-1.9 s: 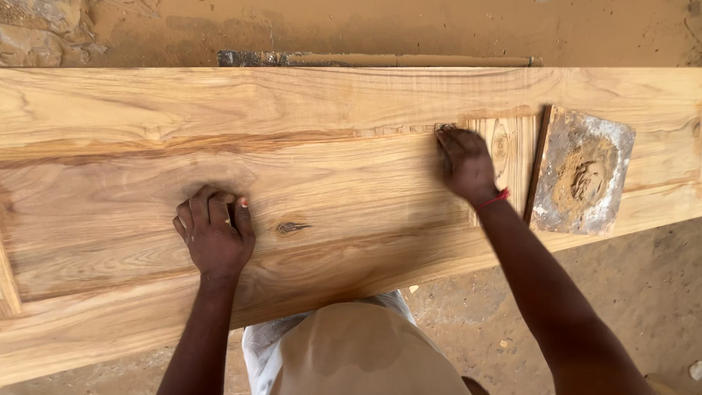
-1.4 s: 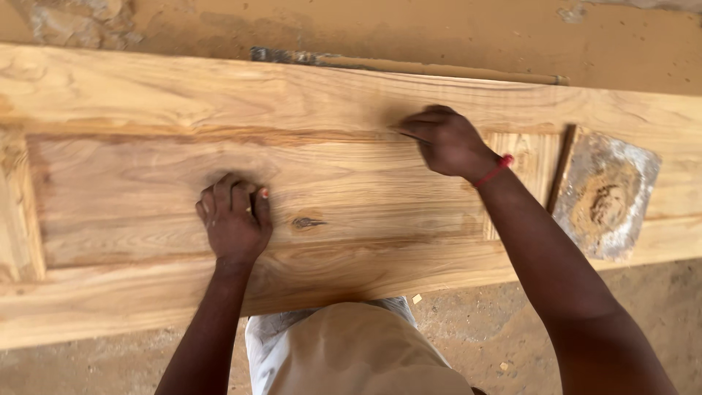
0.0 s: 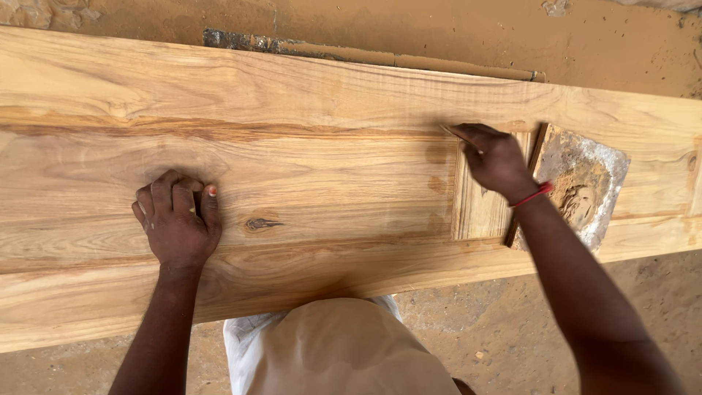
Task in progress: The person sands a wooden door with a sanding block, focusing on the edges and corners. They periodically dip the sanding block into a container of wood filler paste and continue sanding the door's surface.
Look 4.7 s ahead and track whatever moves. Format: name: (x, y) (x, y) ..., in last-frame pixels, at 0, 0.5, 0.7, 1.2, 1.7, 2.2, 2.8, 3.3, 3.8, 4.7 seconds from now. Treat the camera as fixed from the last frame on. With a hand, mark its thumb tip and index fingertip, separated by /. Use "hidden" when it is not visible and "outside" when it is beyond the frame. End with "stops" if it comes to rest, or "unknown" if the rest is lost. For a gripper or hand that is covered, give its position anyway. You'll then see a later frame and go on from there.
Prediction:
small metal putty scraper: (461, 135) (457, 129) (463, 148) (431, 126) (422, 123) (500, 226) (479, 276) (383, 269) (299, 274) (239, 263)
left hand: (212, 188)/(199, 193) (208, 184)/(194, 190) (206, 183)/(192, 189) (209, 180)/(194, 188) (208, 177)/(193, 184) (187, 166)/(171, 174) (164, 165)/(160, 163) (118, 320)/(131, 317) (163, 312)/(166, 310) (184, 310)/(186, 307)
right hand: (462, 147)/(446, 133) (466, 137)/(454, 123) (470, 150)/(453, 144) (440, 133)/(429, 124) (427, 133)/(415, 123) (503, 227)/(502, 209) (483, 280)/(480, 263) (384, 275)/(378, 255) (297, 282)/(290, 265) (256, 269)/(233, 265)

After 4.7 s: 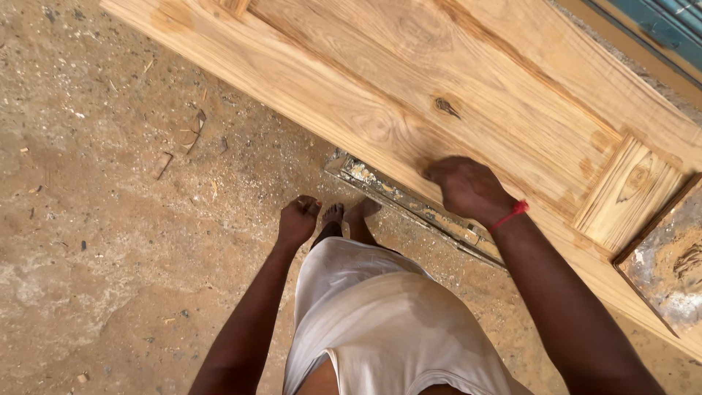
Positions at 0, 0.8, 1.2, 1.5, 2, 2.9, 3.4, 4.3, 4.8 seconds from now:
small metal putty scraper: (432, 173) (528, 259) (553, 283) (602, 286) (671, 284) (664, 235) (651, 258) (640, 258) (632, 256)
left hand: (318, 205)/(315, 206) (316, 211)/(308, 212) (317, 195)/(307, 195) (358, 199)/(347, 200) (427, 246)/(423, 237) (487, 230)/(478, 222) (487, 223)/(480, 220) (485, 220)/(474, 219) (481, 216)/(473, 215)
right hand: (447, 183)/(424, 174) (523, 260)/(521, 247) (551, 284)/(550, 270) (595, 286)/(597, 273) (662, 287)/(677, 275) (662, 246)/(663, 229) (649, 264)/(638, 247) (640, 273)/(628, 251) (628, 264)/(630, 246)

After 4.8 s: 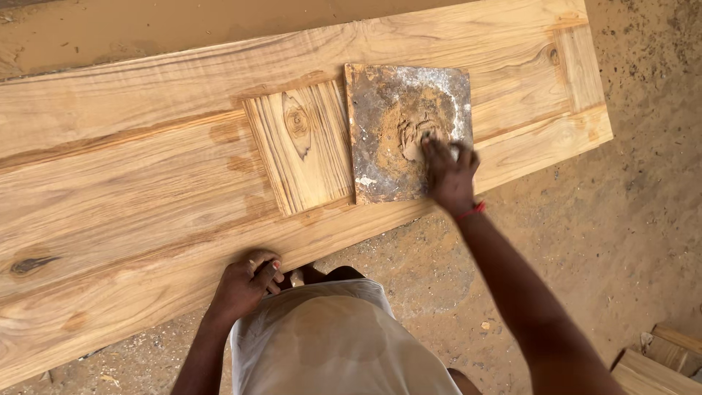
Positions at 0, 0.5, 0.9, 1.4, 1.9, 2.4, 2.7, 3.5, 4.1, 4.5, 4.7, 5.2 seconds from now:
small metal putty scraper: (433, 147) (433, 167) (434, 161) (308, 123) (292, 118) (306, 124) (370, 185) (508, 147) (506, 168) (480, 194) (468, 208) (392, 316)
square board with wood filler paste: (409, 133) (409, 133) (409, 133) (409, 133) (409, 133) (409, 133) (409, 133) (453, 114) (411, 158) (287, 280) (246, 325) outside
left hand: (276, 263)/(278, 260) (280, 263)/(283, 262) (283, 262)/(287, 264) (283, 265)/(288, 265) (281, 265)/(286, 263) (284, 263)/(288, 260) (301, 260)/(305, 260) (404, 157)/(383, 137) (366, 177)/(356, 202) (257, 359)/(251, 346) outside/(226, 394) outside
right hand: (437, 157)/(425, 141) (429, 178)/(422, 160) (436, 164)/(432, 150) (320, 135)/(304, 126) (302, 123)/(291, 118) (316, 124)/(302, 124) (368, 193)/(357, 179) (517, 151)/(511, 137) (520, 166)/(505, 154) (494, 191)/(475, 181) (481, 208)/(463, 195) (399, 322)/(389, 301)

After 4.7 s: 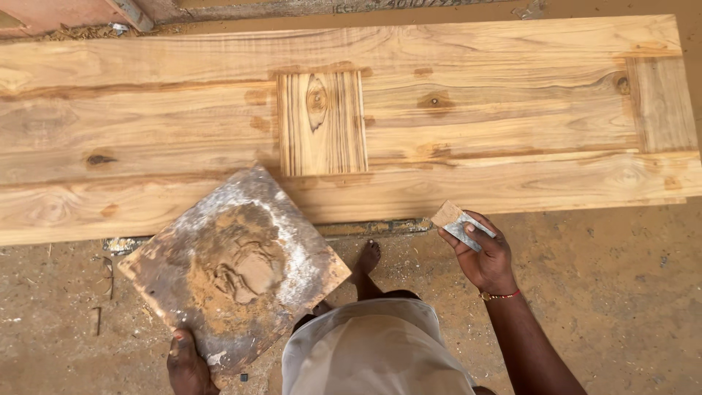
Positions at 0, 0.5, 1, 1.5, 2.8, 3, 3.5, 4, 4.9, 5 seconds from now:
small metal putty scraper: (460, 225) (352, 306) (309, 336) (306, 339) (208, 349) (224, 343) (304, 281) (472, 254) (499, 204) (503, 202)
square board with wood filler paste: (235, 272) (179, 355) (201, 382) (220, 366) (200, 329) stops
panelled wooden door with filler patches: (324, 124) (324, 124) (324, 124) (324, 124) (324, 124) (324, 124) (324, 124) (324, 124) (317, 159) (320, 153)
left hand: (176, 329)/(192, 318) outside outside (218, 392)/(230, 388) outside outside (204, 357)/(208, 356) (297, 281)/(300, 275) (414, 101)/(407, 90) (414, 100)/(408, 91)
right hand: (472, 227)/(460, 212) (355, 312)/(355, 292) (309, 340)/(311, 325) (303, 337)/(308, 332) (208, 354)/(206, 346) (226, 340)/(225, 337) (306, 286)/(306, 273) (472, 261)/(472, 248) (503, 210)/(497, 203) (504, 208)/(498, 201)

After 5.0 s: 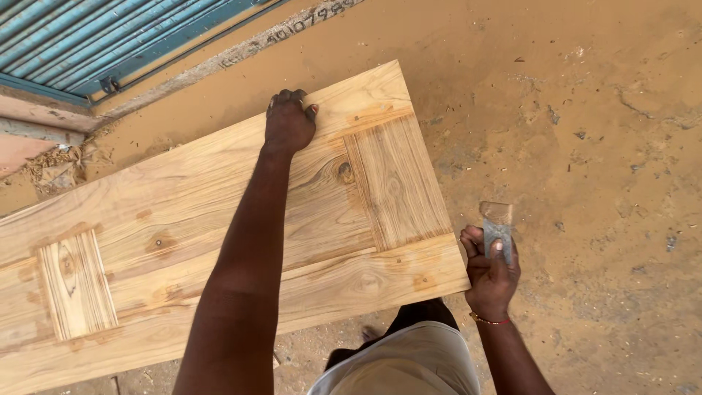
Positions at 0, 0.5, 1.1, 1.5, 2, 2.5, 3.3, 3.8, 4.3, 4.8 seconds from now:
small metal putty scraper: (497, 230) (498, 229) (495, 272) (495, 248) (451, 197) (307, 311) (257, 390) (267, 371) (227, 317) (381, 267)
panelled wooden door with filler patches: (203, 244) (206, 248) (204, 278) (183, 279) (206, 228) (200, 288) outside outside (115, 351) (170, 338)
left hand: (314, 108)/(303, 97) (349, 116)/(326, 94) (385, 146)/(364, 101) (200, 293)/(179, 288) (346, 295)/(356, 279) outside/(301, 394) outside outside outside (366, 370)/(368, 353)
right hand: (500, 243)/(488, 228) (499, 236)/(493, 222) (501, 278)/(484, 265) (504, 256)/(481, 256) (462, 208)/(445, 206) (312, 328)/(309, 306) outside/(253, 382) (274, 379)/(268, 370) (238, 344)/(224, 304) (378, 269)/(358, 268)

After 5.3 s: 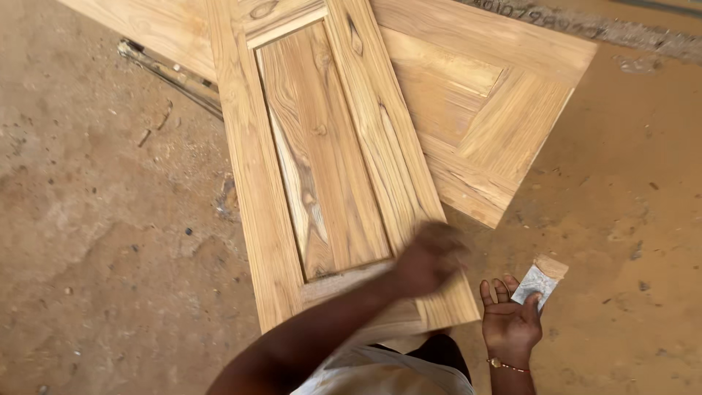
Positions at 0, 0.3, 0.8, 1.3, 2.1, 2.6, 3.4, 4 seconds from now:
small metal putty scraper: (540, 282) (501, 256) (535, 197) (590, 163) (585, 127) (576, 127) (606, 175) (499, 262)
panelled wooden door with filler patches: (335, 154) (347, 169) (365, 172) (364, 168) (359, 165) (346, 167) (354, 170) (354, 170)
left hand: (455, 266)/(456, 252) (267, 262)/(258, 279) (325, 275)/(329, 302) (357, 284)/(365, 284) (369, 277)/(340, 274) (359, 282)/(342, 268) (315, 301)/(304, 296) (350, 358)/(343, 349)
right hand: (541, 296)/(528, 284) (504, 274)/(495, 255) (528, 214)/(536, 194) (586, 165)/(570, 170) (587, 143)/(608, 126) (571, 150)/(587, 133) (616, 189)/(604, 167) (504, 271)/(501, 252)

